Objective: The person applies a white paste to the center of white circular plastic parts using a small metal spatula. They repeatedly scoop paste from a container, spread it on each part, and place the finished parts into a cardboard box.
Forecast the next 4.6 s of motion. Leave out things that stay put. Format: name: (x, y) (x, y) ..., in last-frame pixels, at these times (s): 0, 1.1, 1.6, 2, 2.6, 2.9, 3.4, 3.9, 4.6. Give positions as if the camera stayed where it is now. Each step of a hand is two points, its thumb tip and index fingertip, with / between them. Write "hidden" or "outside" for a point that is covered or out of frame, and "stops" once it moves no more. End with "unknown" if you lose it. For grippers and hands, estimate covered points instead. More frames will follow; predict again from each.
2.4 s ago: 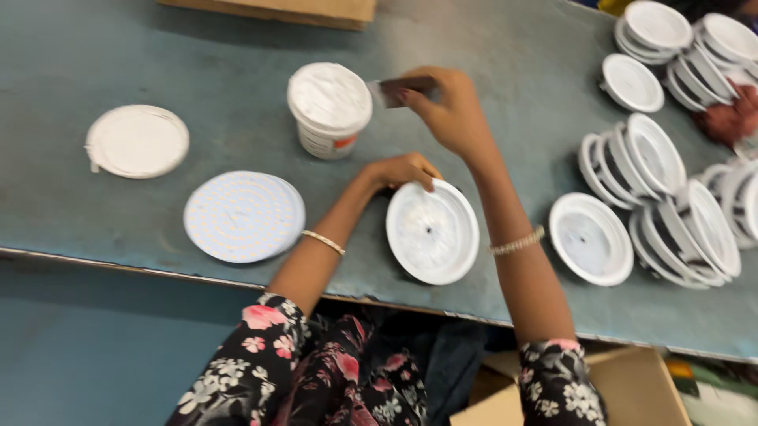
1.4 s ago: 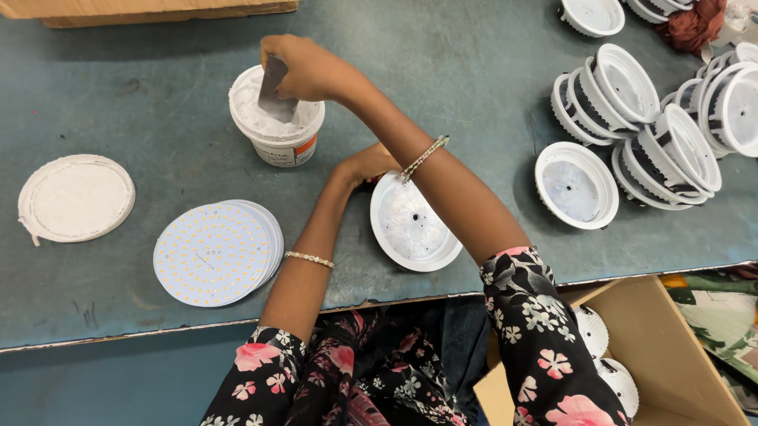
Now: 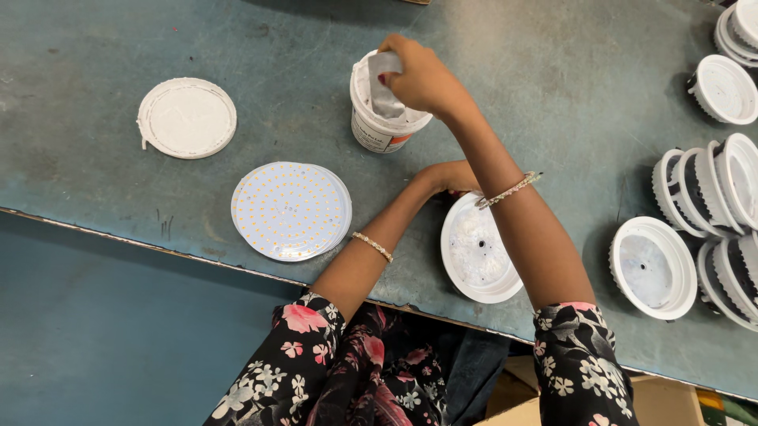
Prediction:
small metal spatula: (386, 85) (476, 90) (511, 248) (498, 239) (529, 247) (522, 227) (491, 220) (476, 276) (502, 274)
left hand: (493, 192)/(475, 191) (492, 198)/(490, 197) (496, 199)/(484, 200) (495, 197)/(486, 200) (498, 194)/(483, 198) (502, 194)/(482, 198) (503, 190)/(483, 195) stops
right hand: (383, 77)/(381, 51) (487, 93)/(502, 78) (518, 250)/(516, 230) (496, 265)/(493, 240) (528, 244)/(534, 247) (522, 221)/(529, 241) (485, 224)/(483, 207) (489, 281)/(464, 264) (497, 274)/(496, 260)

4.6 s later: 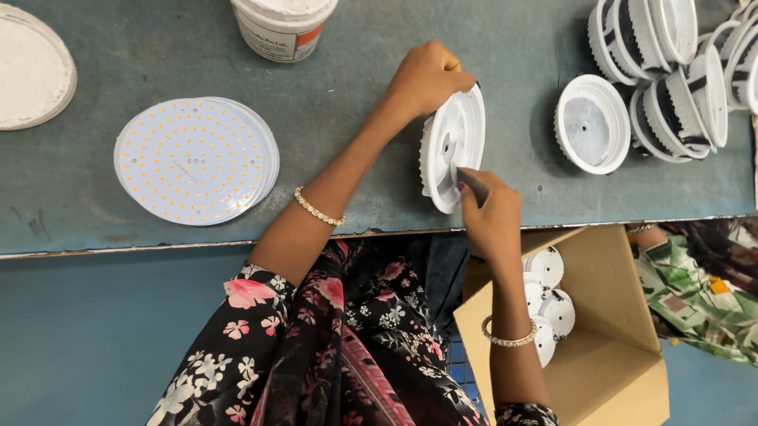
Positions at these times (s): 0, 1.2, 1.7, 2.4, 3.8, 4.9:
small metal spatula: (469, 183) (484, 131) (487, 144) (435, 164) (441, 181) (462, 192)
right hand: (464, 185)/(460, 169) (481, 138)/(481, 123) (480, 145)/(483, 141) (448, 169)/(439, 140) (439, 183)/(448, 147) (458, 195)/(452, 173)

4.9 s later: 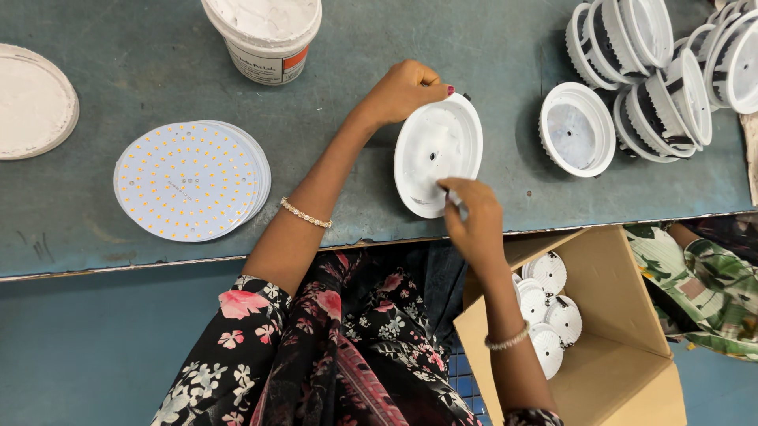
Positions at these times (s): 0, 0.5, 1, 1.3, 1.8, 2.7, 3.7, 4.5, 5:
small metal spatula: (454, 199) (439, 195) (454, 160) (487, 182) (473, 164) (483, 167) (483, 168) (503, 169) (503, 167)
left hand: (448, 89)/(416, 102) (446, 89)/(420, 104) (449, 93)/(416, 105) (445, 91)/(420, 102) (411, 96)/(407, 100) (378, 274)/(373, 268) (420, 337)/(428, 337) (380, 267)/(365, 262) (382, 269)/(373, 259)
right hand: (451, 202)/(443, 181) (436, 199)/(441, 171) (451, 175)/(457, 150) (482, 184)/(482, 174) (476, 166)/(474, 153) (485, 169)/(479, 157) (487, 171)/(482, 158) (507, 173)/(495, 160) (507, 170)/(497, 158)

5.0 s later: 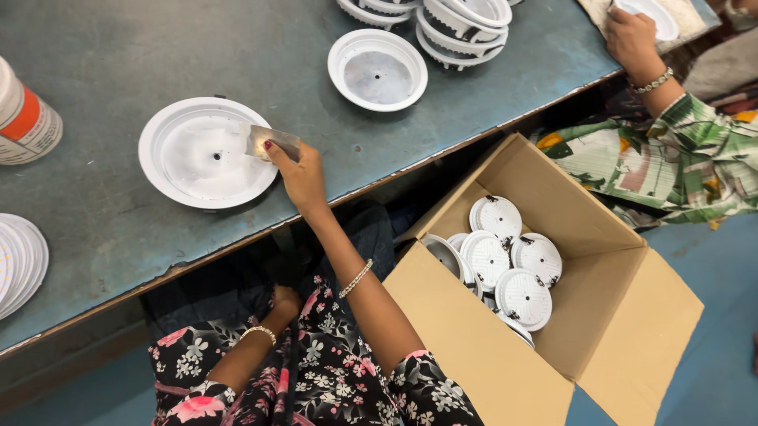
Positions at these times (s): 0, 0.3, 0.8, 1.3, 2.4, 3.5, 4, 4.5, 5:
round LED board with metal back: (2, 270) (2, 270) (2, 270) (2, 270) (2, 270) (2, 270) (2, 270) (2, 270) outside
left hand: (306, 294)/(300, 289) (298, 294)/(292, 290) (304, 278)/(299, 275) (293, 280)/(287, 278) (300, 287)/(294, 290) (308, 295)/(306, 296) (311, 298)/(312, 292) (112, 390)/(151, 340) (12, 290)/outside
right hand: (269, 145)/(265, 139) (272, 144)/(269, 138) (264, 139)/(261, 134) (272, 138)/(269, 134) (257, 148)/(256, 140) (265, 154)/(267, 150) (267, 157)/(269, 152) (277, 150)/(283, 143) (265, 153)/(268, 145)

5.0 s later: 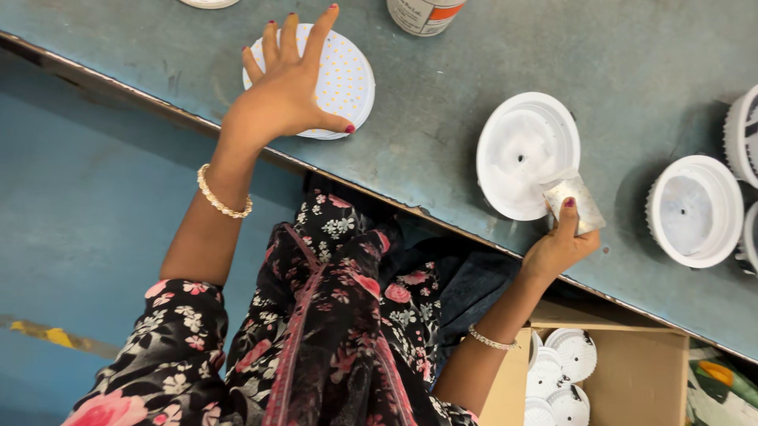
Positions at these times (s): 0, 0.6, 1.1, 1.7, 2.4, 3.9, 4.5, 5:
small metal spatula: (572, 202) (648, 90) outside outside outside (570, 219) (583, 227) (600, 221)
round LED board with metal back: (313, 80) (420, 152) (420, 148) (422, 142) (423, 112) (494, 185) (504, 191) (508, 189)
left hand: (350, 136)/(333, 9) (368, 143)/(436, 128) (372, 134)/(439, 115) (373, 125)/(442, 108) (370, 84)/(448, 76) (480, 166)/(515, 154) (494, 171)/(525, 164) (509, 191)/(526, 150)
right hand: (573, 204)/(575, 197) (636, 101)/(659, 87) outside outside outside (570, 226)/(573, 203) (583, 237)/(585, 213) (610, 240)/(610, 216)

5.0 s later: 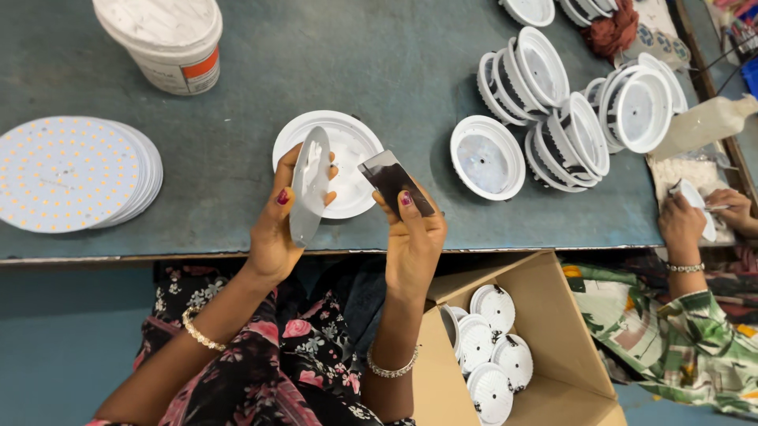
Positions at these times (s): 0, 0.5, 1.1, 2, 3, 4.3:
small metal spatula: (396, 185) (391, 197) (383, 195) (356, 189) (388, 198) (367, 209)
round LED board with metal back: (309, 187) (317, 189) (304, 176) (336, 196) (348, 201) (327, 194)
left hand: (284, 191)/(309, 146) (291, 188)/(322, 146) (255, 162)/(314, 142) (315, 200)/(340, 162) (327, 236)/(355, 171) (283, 168)/(343, 167)
right hand: (408, 198)/(403, 177) (401, 204)/(395, 186) (380, 198)/(382, 178) (359, 198)/(352, 173) (374, 197)/(373, 200) (369, 217)/(363, 200)

